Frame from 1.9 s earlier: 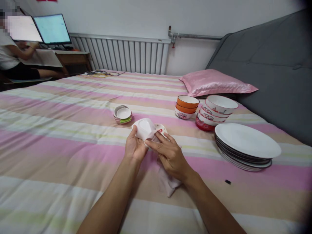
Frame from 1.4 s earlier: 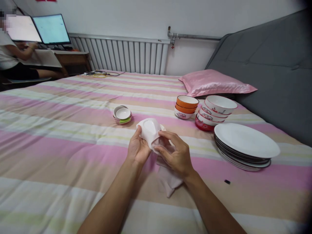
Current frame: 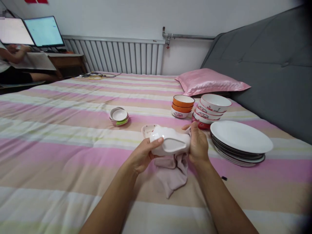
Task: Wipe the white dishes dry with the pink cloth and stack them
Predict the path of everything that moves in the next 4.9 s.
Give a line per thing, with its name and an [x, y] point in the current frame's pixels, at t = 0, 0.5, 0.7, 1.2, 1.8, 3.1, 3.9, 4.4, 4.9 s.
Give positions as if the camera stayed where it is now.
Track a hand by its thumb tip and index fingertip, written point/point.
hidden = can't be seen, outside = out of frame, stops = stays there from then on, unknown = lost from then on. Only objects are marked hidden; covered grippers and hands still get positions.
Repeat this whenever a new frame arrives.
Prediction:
green and white cabbage-shaped dish: [169, 142] [170, 151] [171, 152] [164, 145] [161, 140] [159, 138] [158, 138] [153, 134] [149, 128]
pale pink cloth: [173, 170] [174, 176] [173, 176] [170, 173] [173, 166] [172, 168] [170, 164] [167, 174] [165, 177]
left hand: [162, 139]/[167, 133] [169, 160]/[169, 142] [171, 163]/[170, 150] [165, 139]/[166, 132] [161, 136]/[161, 132] [158, 135]/[158, 129] [158, 134]/[157, 131] [151, 130]/[151, 127] [146, 128]/[151, 127]
right hand: [196, 122]/[184, 129] [191, 123]/[178, 134] [189, 124]/[176, 134] [176, 132]/[174, 116] [178, 130]/[178, 123] [171, 136]/[170, 135] [178, 129]/[178, 130] [161, 142]/[159, 143] [151, 153]/[144, 150]

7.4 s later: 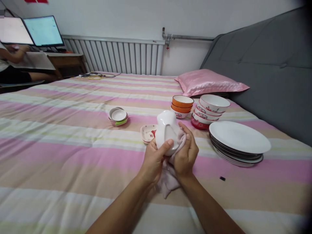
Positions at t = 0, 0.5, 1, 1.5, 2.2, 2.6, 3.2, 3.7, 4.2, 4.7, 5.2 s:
green and white cabbage-shaped dish: [167, 132] [169, 137] [162, 133] [166, 131] [171, 146] [168, 148] [167, 141] [171, 139] [167, 136] [152, 129] [145, 127]
pale pink cloth: [170, 170] [170, 171] [169, 170] [170, 170] [173, 171] [171, 174] [170, 170] [170, 174] [168, 176] [163, 174] [164, 177]
left hand: [174, 139]/[174, 136] [175, 146]/[172, 139] [164, 138]/[162, 132] [172, 139]/[172, 134] [173, 156]/[168, 140] [178, 157]/[161, 152] [173, 146]/[165, 142] [172, 141]/[169, 136] [163, 134]/[166, 131] [145, 128]/[153, 126] [138, 124]/[147, 123]
right hand: [189, 136]/[181, 124] [189, 129]/[176, 135] [178, 134]/[174, 128] [188, 132]/[179, 137] [179, 129]/[184, 142] [171, 134]/[179, 145] [186, 129]/[184, 142] [194, 136]/[184, 139] [181, 137]/[175, 139] [160, 142]/[158, 141] [153, 145]/[152, 139]

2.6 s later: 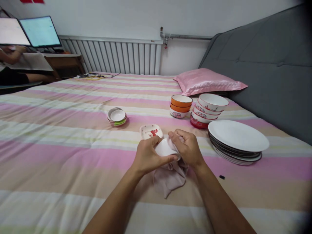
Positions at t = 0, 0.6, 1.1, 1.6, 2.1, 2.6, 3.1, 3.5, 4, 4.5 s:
green and white cabbage-shaped dish: [167, 148] [165, 141] [170, 139] [166, 136] [151, 129] [144, 128] [155, 137] [156, 139] [150, 133] [156, 137]
pale pink cloth: [171, 174] [169, 170] [169, 173] [167, 176] [162, 174] [163, 177] [167, 170] [166, 172] [166, 175] [167, 170]
left hand: [177, 157]/[160, 152] [172, 146]/[164, 142] [170, 140]/[168, 136] [161, 134]/[164, 131] [144, 128]/[152, 126] [136, 125]/[146, 124] [153, 130]/[156, 134] [157, 132]/[159, 138] [148, 128]/[150, 135] [154, 131]/[156, 135]
right hand: [170, 134]/[178, 144] [184, 129]/[183, 141] [192, 135]/[183, 139] [180, 136]/[174, 138] [159, 141]/[157, 141] [152, 145]/[151, 139] [171, 134]/[171, 130] [168, 135]/[167, 134] [155, 146]/[152, 144] [166, 135]/[166, 135]

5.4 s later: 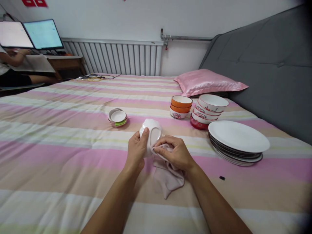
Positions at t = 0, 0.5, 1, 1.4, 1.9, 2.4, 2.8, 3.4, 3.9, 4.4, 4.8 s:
green and white cabbage-shaped dish: [151, 135] [163, 139] [160, 129] [150, 142] [146, 153] [135, 191] [132, 216] outside [134, 223] stops
pale pink cloth: [168, 174] [171, 170] [169, 169] [169, 174] [169, 178] [177, 179] stops
left hand: [149, 129]/[150, 134] [167, 153]/[157, 154] [163, 141]/[148, 121] [140, 128]/[150, 130] [127, 140]/[140, 137] [120, 202]/[123, 186] outside/[116, 219] outside outside unknown
right hand: [156, 148]/[156, 147] [172, 132]/[164, 135] [169, 137]/[166, 126] [159, 146]/[156, 134] [156, 157]/[151, 142] [147, 174]/[147, 169] [145, 206]/[150, 189] [151, 216]/[151, 208] stops

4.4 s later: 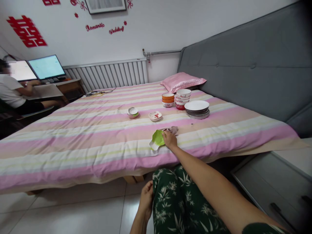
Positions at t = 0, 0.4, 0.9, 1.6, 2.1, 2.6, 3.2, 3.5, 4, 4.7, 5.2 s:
green and white cabbage-shaped dish: [157, 140] [157, 140] [157, 139] [157, 139] [159, 137] [152, 132] [151, 133] stops
pale pink cloth: [173, 131] [173, 131] [173, 131] [173, 131] [173, 131] [164, 129] [170, 128] [169, 127] [168, 129] [174, 120] [167, 124]
left hand: [158, 184]/[157, 185] [153, 192]/[153, 194] [144, 186]/[142, 185] [152, 143]/[148, 140] [160, 136]/[159, 137] [150, 133]/[151, 132] [149, 133]/[149, 132] [149, 133]/[149, 131] [148, 131]/[149, 131] [146, 129]/[148, 128] [145, 129]/[147, 128]
right hand: [163, 133]/[163, 134] [163, 133]/[163, 134] [163, 132]/[162, 134] [164, 132]/[163, 133] [164, 129]/[162, 130] [164, 120]/[163, 120] [174, 118]/[176, 120] [175, 117]/[175, 115] [165, 127]/[164, 127] [175, 107]/[176, 110] [167, 115]/[168, 115]

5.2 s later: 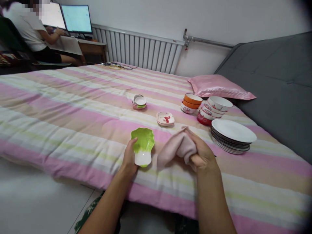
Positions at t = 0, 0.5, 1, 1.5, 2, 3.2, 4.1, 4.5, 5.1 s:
green and white cabbage-shaped dish: [143, 146] [146, 147] [144, 147] [145, 146] [151, 152] [148, 153] [145, 148] stops
pale pink cloth: [178, 148] [177, 141] [172, 152] [178, 155] [182, 155] [173, 150] [167, 150] stops
left hand: [139, 138]/[144, 136] [137, 135]/[145, 132] [135, 135]/[146, 132] [136, 137]/[146, 132] [142, 139]/[151, 136] stops
right hand: [186, 132]/[186, 132] [175, 132]/[175, 132] [156, 142]/[157, 145] [149, 147]/[154, 144] [157, 140]/[162, 142] [151, 150]/[143, 142] [145, 159]/[138, 156] [144, 155]/[139, 143] [146, 158]/[141, 155]

